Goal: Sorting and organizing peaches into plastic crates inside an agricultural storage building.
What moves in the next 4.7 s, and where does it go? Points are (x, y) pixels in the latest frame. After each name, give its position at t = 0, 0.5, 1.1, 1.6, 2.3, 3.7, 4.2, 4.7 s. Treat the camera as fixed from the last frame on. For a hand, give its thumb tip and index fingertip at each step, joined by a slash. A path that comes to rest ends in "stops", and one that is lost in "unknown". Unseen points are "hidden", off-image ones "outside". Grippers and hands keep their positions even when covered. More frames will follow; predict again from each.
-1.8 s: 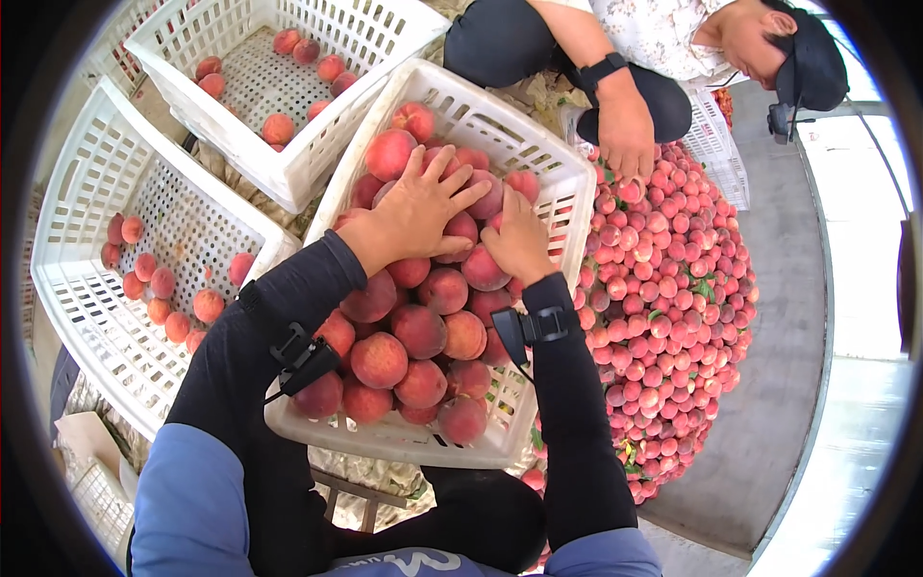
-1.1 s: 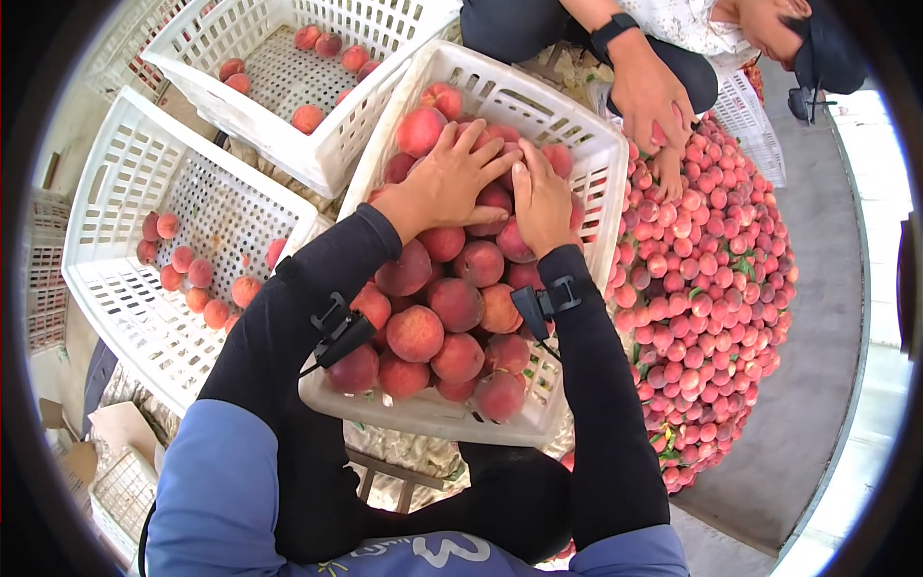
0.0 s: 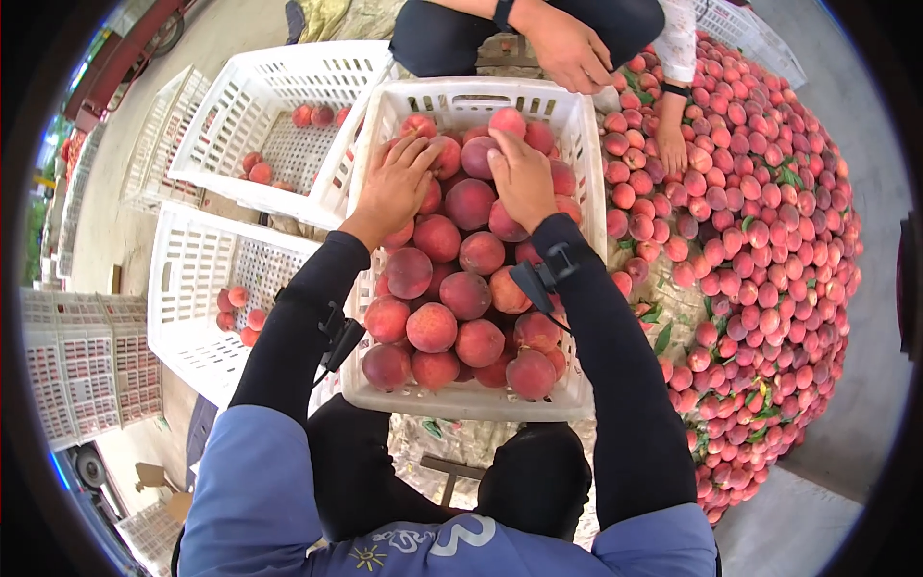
pale pink-red peach: hidden hidden (608, 443) (626, 425) (528, 146) (521, 116) hidden hidden
left hand: (430, 174)/(440, 143) (414, 170)/(430, 139) (392, 160)/(409, 133) (403, 175)/(421, 143) (435, 180)/(444, 146) (430, 132)/(435, 123) (416, 133)/(423, 121) (410, 129)/(415, 116)
right hand: (498, 152)/(500, 132) (640, 360)/(644, 352) (596, 461)/(613, 463) (620, 420)/(616, 421) (520, 158)/(535, 115) (509, 126)/(530, 92) (468, 114)/(475, 111) (467, 107)/(467, 108)

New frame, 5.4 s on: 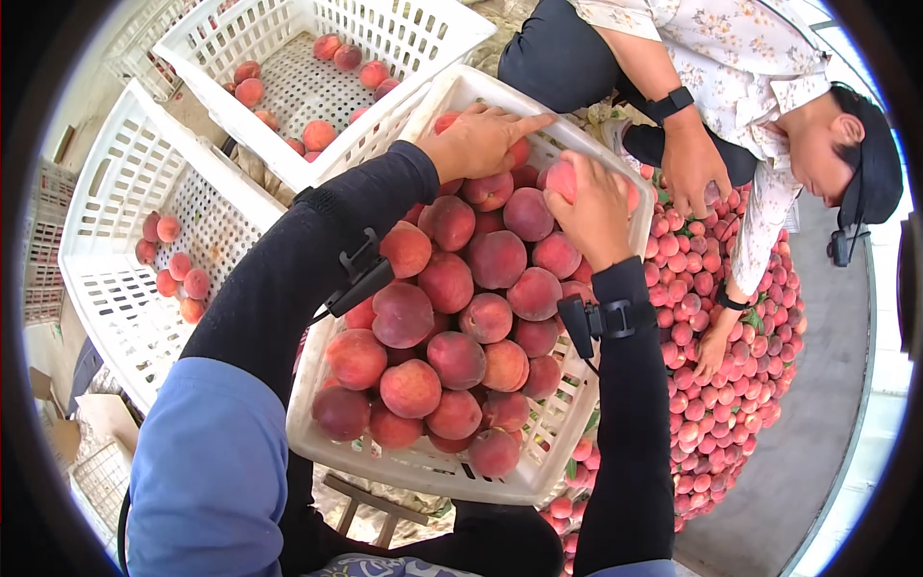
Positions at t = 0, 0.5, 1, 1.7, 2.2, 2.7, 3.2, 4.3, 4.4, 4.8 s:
pale pink-red peach: (565, 179) (548, 163) stops
dark red peach: hidden (464, 316) (464, 316) (464, 316) (464, 316) (464, 316) (464, 316) (464, 316) (464, 316) (450, 332)
left hand: (511, 157)/(548, 120) (502, 160)/(520, 144) (505, 158)/(519, 142) (502, 158)/(516, 143) (502, 157)/(519, 139) (502, 155)/(520, 139) (504, 153)/(522, 139) (412, 145)/(424, 97) (407, 157)/(418, 107) (416, 210)/(433, 159)
right hand: (559, 185)/(569, 155) (533, 159)/(564, 144) (610, 204)/(606, 179) (582, 218)/(599, 195) (549, 195)/(567, 157) (562, 194)/(586, 162) (526, 168)/(564, 162) (518, 161)/(537, 124) (489, 175)/(505, 136) (462, 277)/(473, 227)

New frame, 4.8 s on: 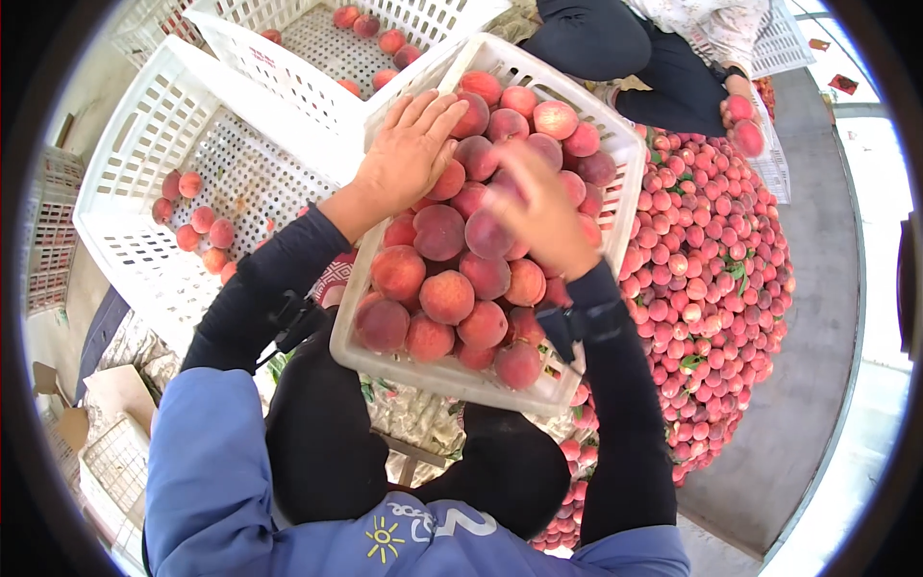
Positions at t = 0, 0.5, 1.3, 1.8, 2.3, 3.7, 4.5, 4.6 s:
dark red peach: (490, 232) (634, 388) (514, 351) (511, 358) hidden hidden hidden hidden
left hand: (451, 145)/(466, 103) (277, 286)/(270, 245) (286, 285)/(273, 272) (286, 289)/(273, 273) (286, 310)/(276, 289) (414, 184)/(445, 144) (428, 186)/(454, 135) (426, 183)/(449, 133)
right hand: (490, 200)/(498, 160) (611, 366)/(646, 352) (496, 341)/(509, 310) (509, 323)/(511, 317) (577, 179)/(593, 162) (537, 184)/(558, 156) stops

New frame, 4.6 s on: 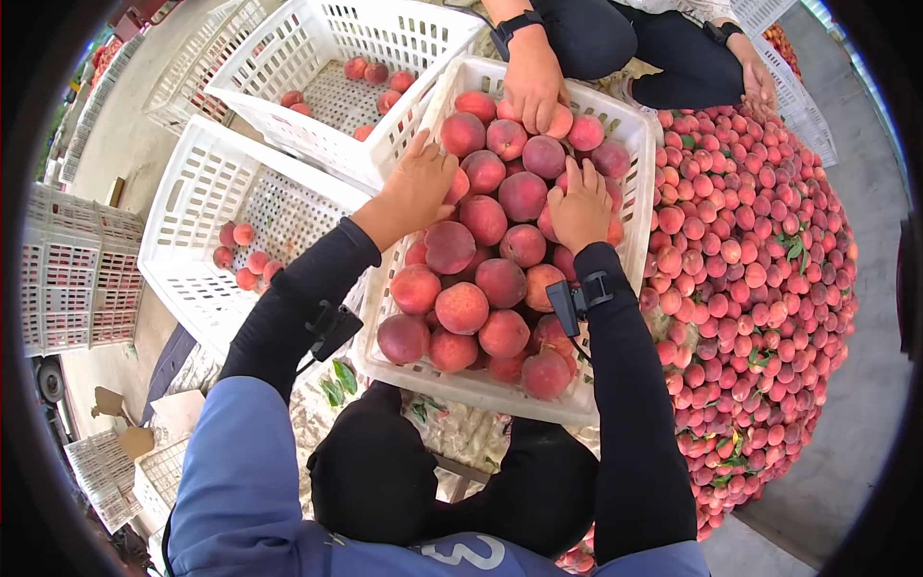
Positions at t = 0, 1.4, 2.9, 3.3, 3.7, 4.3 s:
white plastic crate full of peaches: (505, 242) (505, 242) (505, 242) (513, 238) (504, 220) (507, 219)
left hand: (442, 207)/(453, 157) (293, 350)/(279, 313) (299, 334)/(301, 322) (293, 323)/(289, 308) (240, 426)/(220, 408) (183, 357)/(163, 342)
right hand: (556, 188)/(571, 157) (536, 241)/(545, 200) (538, 357)/(566, 329) (466, 378)/(479, 357) (455, 348)/(469, 330) (465, 346)/(481, 333)

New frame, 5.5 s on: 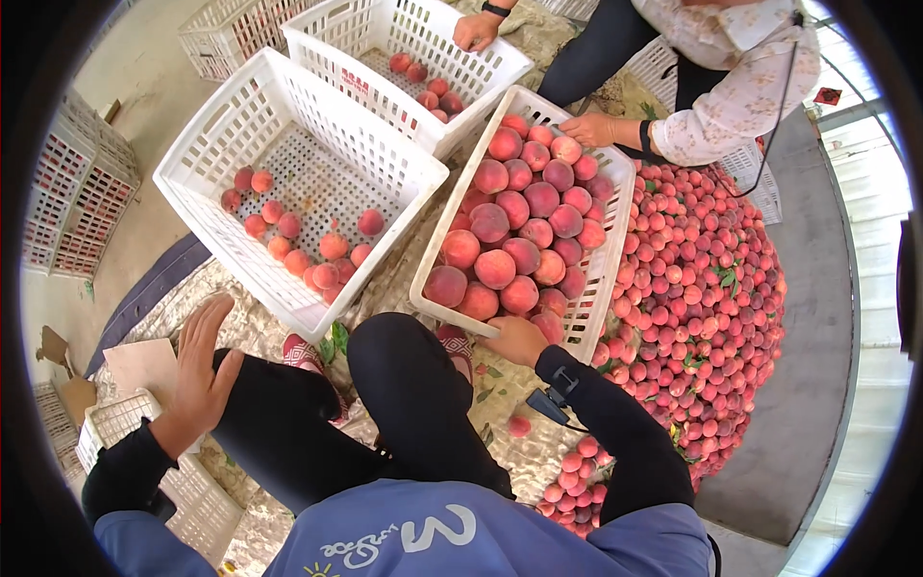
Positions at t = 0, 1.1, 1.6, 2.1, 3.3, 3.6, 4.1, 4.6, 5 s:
white plastic crate full of peaches: (526, 224) (529, 245) (553, 226) (642, 170) (403, 51) (400, 63) (327, 41) (182, 50) (131, 48)
left hand: (234, 354)/(226, 304) (323, 389)/(300, 345) outside/(181, 570) (237, 567)/(224, 550) unknown
right hand: (475, 339)/(484, 337) (488, 357)/(495, 345) (434, 291)/(441, 286) (400, 134)/(417, 139) (350, 174)/(374, 175) (339, 198)/(370, 199) (253, 189)/(280, 192) (94, 157)/(115, 152) unknown

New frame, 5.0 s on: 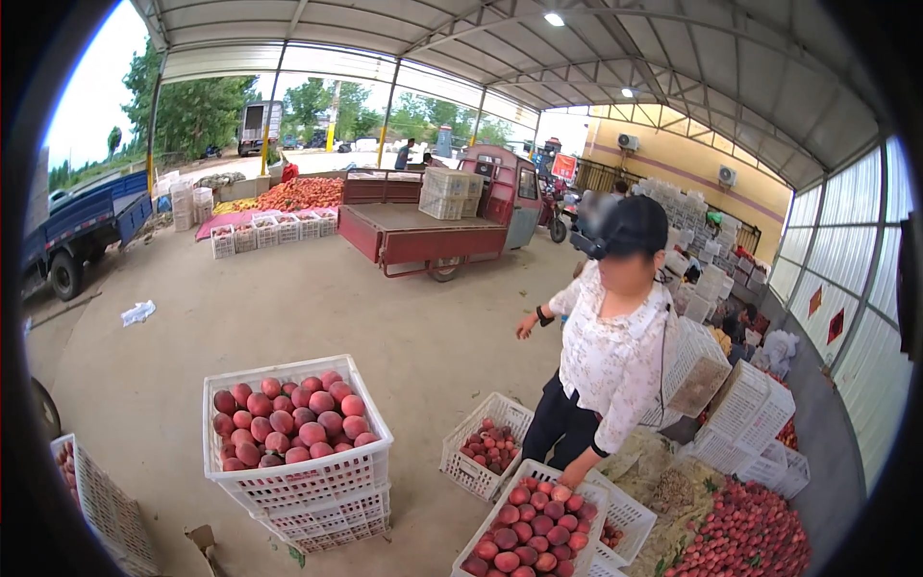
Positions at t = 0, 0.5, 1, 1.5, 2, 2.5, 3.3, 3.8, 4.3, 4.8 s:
white plastic crate full of peaches: (531, 531) (526, 568) outside (521, 576) (339, 515) (298, 444) (280, 398) (293, 392) (373, 421) (319, 402)
left hand: outside outside outside outside (288, 514)/(295, 505) (226, 472)/(233, 461) (213, 439)/(219, 420) (226, 455)/(231, 435) (226, 456)/(229, 440) (189, 402)/(197, 385)
right hand: (480, 550)/(482, 546) (490, 569)/(493, 564) outside outside outside (290, 559)/(307, 563) (260, 509)/(271, 505) (313, 545)/(339, 535) outside outside

